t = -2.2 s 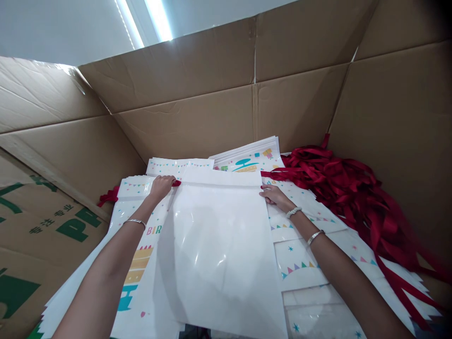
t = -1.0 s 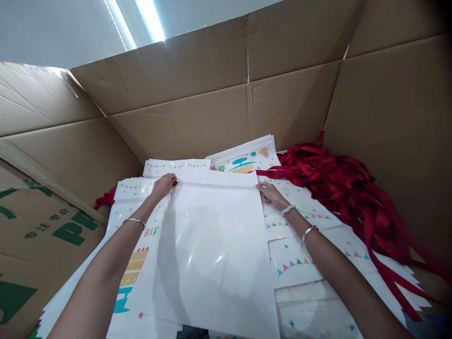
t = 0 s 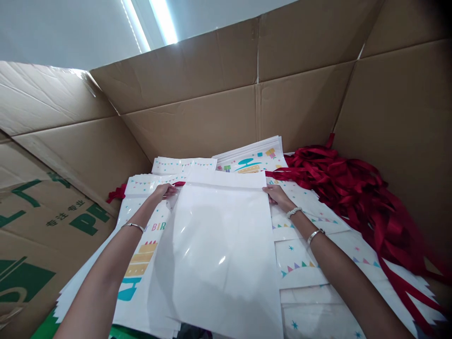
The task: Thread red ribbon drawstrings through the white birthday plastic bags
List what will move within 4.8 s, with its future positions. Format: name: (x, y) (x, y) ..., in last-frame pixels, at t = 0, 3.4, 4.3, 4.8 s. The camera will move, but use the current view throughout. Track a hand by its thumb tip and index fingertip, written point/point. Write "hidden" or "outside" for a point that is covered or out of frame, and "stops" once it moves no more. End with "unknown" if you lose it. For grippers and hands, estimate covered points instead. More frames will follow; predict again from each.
white plastic bag: (225, 252) (234, 255) (234, 256) (230, 256)
left hand: (174, 186)/(174, 188) (183, 187)/(183, 192) (180, 189)/(180, 191) (176, 191)/(177, 192)
right hand: (262, 189)/(262, 192) (270, 189)/(274, 192) (268, 197)/(270, 182) (268, 197)/(268, 183)

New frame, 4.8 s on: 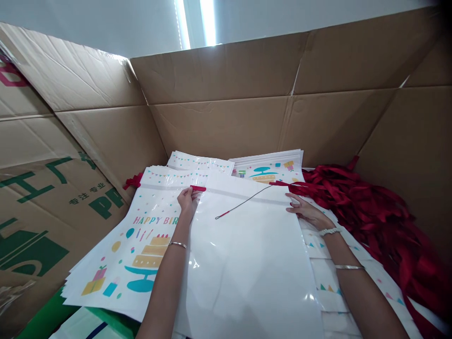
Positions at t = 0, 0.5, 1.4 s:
white plastic bag: (246, 264) (262, 260) (262, 260)
wire threading needle: (244, 201) (244, 201) (255, 196)
left hand: (191, 188)/(192, 189) (182, 188)/(182, 185) (230, 209)/(229, 211)
right hand: (286, 209)/(285, 195) (282, 207)/(280, 195) (320, 203)/(321, 193)

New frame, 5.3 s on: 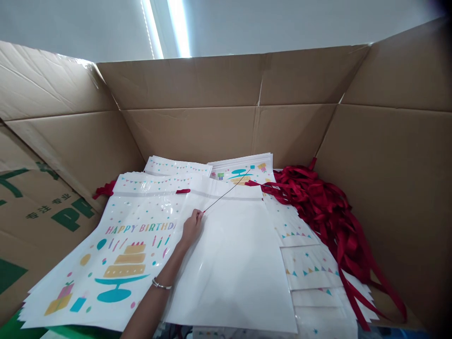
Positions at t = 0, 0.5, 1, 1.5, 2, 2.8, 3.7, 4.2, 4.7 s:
wire threading needle: (225, 194) (228, 195) (230, 196) (242, 209) (287, 200) (213, 215) (155, 273) (237, 223) (247, 208)
long red ribbon: hidden hidden hidden hidden (276, 194) (249, 200) (207, 243) (176, 292) (198, 316)
left hand: (201, 214)/(202, 217) (202, 214)/(203, 217) (203, 215)/(204, 218) (211, 216)/(212, 218) (209, 215)/(210, 211) (206, 207)/(218, 210) (187, 203)/(193, 202) (193, 206)/(195, 211) (199, 199)/(202, 202)

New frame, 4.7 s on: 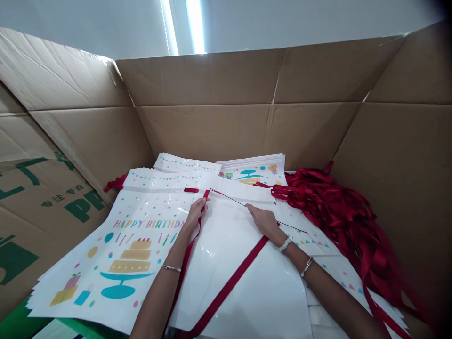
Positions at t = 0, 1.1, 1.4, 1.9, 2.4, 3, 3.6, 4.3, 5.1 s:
wire threading needle: (257, 210) (255, 219) (255, 221) (253, 221) (252, 221) (249, 222) (246, 228) (248, 216) (252, 218)
long red ribbon: (201, 322) (214, 307) (212, 308) (211, 309) (211, 309) (212, 308) (209, 311) outside outside
left hand: (207, 197)/(209, 200) (207, 199)/(210, 200) (207, 198)/(209, 200) (205, 199)/(201, 190) (204, 199)/(200, 192) (196, 197)/(201, 196) (201, 198)/(203, 200) (200, 197)/(203, 199) (203, 198)/(207, 198)
right hand: (252, 212)/(247, 206) (250, 217)/(244, 213) (248, 219)/(242, 214) (246, 219)/(240, 216) (244, 218)/(239, 218) (244, 221)/(237, 220) (248, 231)/(234, 221) (200, 203)/(202, 201) (207, 203)/(206, 201)

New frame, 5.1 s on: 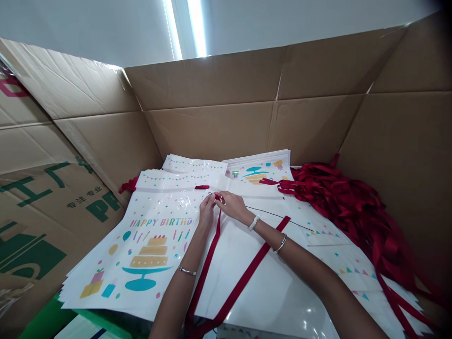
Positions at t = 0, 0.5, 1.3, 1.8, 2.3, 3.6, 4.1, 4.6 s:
white plastic bag: (252, 256) (252, 256) (252, 256) (250, 250) (213, 230) (208, 223) stops
wire threading needle: (263, 211) (287, 198) (374, 165) (357, 196) hidden (284, 207) (276, 209) hidden
red ribbon drawstring: (202, 187) (202, 187) (202, 187) (202, 187) (212, 169) (218, 164) stops
long red ribbon: (205, 327) (218, 321) (289, 195) (290, 220) hidden (281, 224) (286, 224) hidden
left hand: (214, 194)/(217, 194) (215, 193)/(222, 191) (287, 159)/(290, 163) (266, 240)/(257, 219) (231, 241)/(235, 218) (268, 215)/(276, 208) stops
right hand: (218, 199)/(217, 197) (242, 178)/(241, 180) (317, 138)/(313, 145) (279, 198)/(280, 199) unknown

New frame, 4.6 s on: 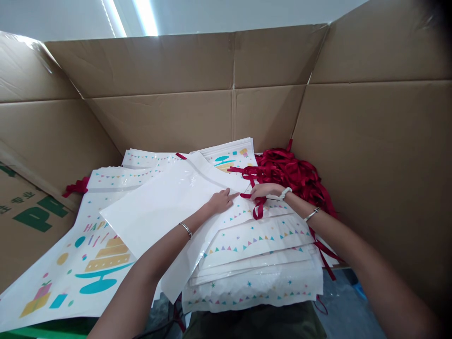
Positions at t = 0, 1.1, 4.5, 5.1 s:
left hand: (232, 200)/(239, 193) (232, 200)/(239, 193) (235, 203)/(238, 203) (234, 202)/(237, 202)

